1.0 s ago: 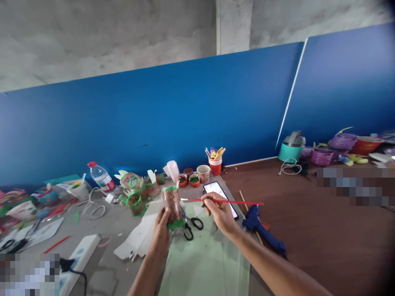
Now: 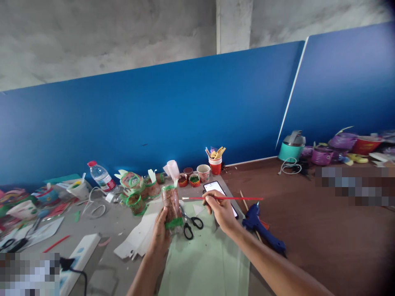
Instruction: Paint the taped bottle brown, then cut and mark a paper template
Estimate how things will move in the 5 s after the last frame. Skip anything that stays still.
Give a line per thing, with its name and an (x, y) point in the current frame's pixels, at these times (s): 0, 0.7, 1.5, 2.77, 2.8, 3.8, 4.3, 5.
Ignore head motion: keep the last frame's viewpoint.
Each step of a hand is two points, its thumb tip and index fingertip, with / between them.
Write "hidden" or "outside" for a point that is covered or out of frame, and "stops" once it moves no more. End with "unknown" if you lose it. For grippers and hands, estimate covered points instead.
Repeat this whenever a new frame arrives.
long red paintbrush: (222, 198) (215, 200) (213, 199) (215, 198) (216, 197) (214, 199) stops
right hand: (206, 197)/(203, 199) (201, 202)/(199, 205) (202, 200)/(200, 204) (202, 197)/(199, 201) (203, 196)/(200, 200) (201, 200)/(199, 204) (202, 200)/(198, 201) (203, 205)/(199, 205)

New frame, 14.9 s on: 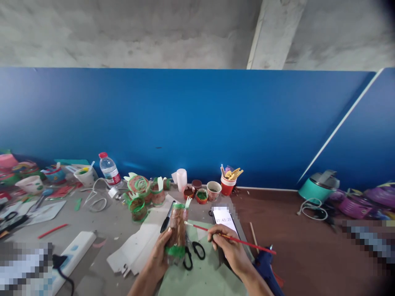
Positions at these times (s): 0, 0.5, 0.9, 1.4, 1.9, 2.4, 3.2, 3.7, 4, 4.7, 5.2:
long red paintbrush: (229, 238) (229, 236) (227, 237) (229, 235) (227, 240) (225, 239) (225, 234) (225, 230) (223, 232) (223, 232) (220, 234)
right hand: (212, 235)/(208, 235) (212, 235)/(208, 236) (212, 234)/(208, 236) (213, 232)/(209, 233) (212, 238)/(207, 241) (212, 240)/(208, 244) (214, 234)/(209, 234) (216, 228)/(211, 227) (213, 230)/(209, 230) (213, 231)/(208, 231) (212, 233)/(209, 236)

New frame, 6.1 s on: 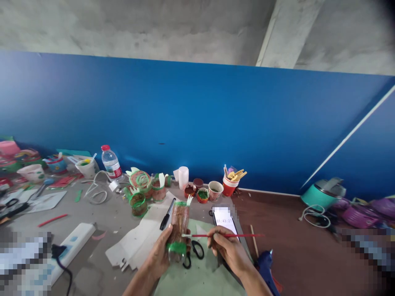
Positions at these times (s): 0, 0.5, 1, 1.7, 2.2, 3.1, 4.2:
right hand: (213, 234)/(209, 237) (214, 235)/(209, 238) (216, 231)/(211, 231) (213, 234)/(209, 237) (216, 230)/(211, 231) (212, 237)/(208, 237) (217, 229)/(212, 227)

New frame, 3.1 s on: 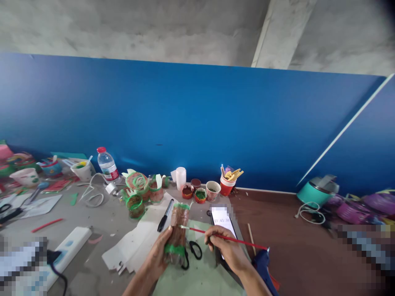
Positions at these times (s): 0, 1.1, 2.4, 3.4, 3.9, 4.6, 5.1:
long red paintbrush: (223, 238) (224, 229) (218, 231) (216, 237) (227, 227) (225, 228) (241, 228)
right hand: (209, 237)/(206, 237) (214, 229)/(209, 227) (212, 230)/(208, 230) (211, 236)/(207, 239) (217, 226)/(214, 228) (218, 227)/(215, 229) (227, 218)/(222, 213)

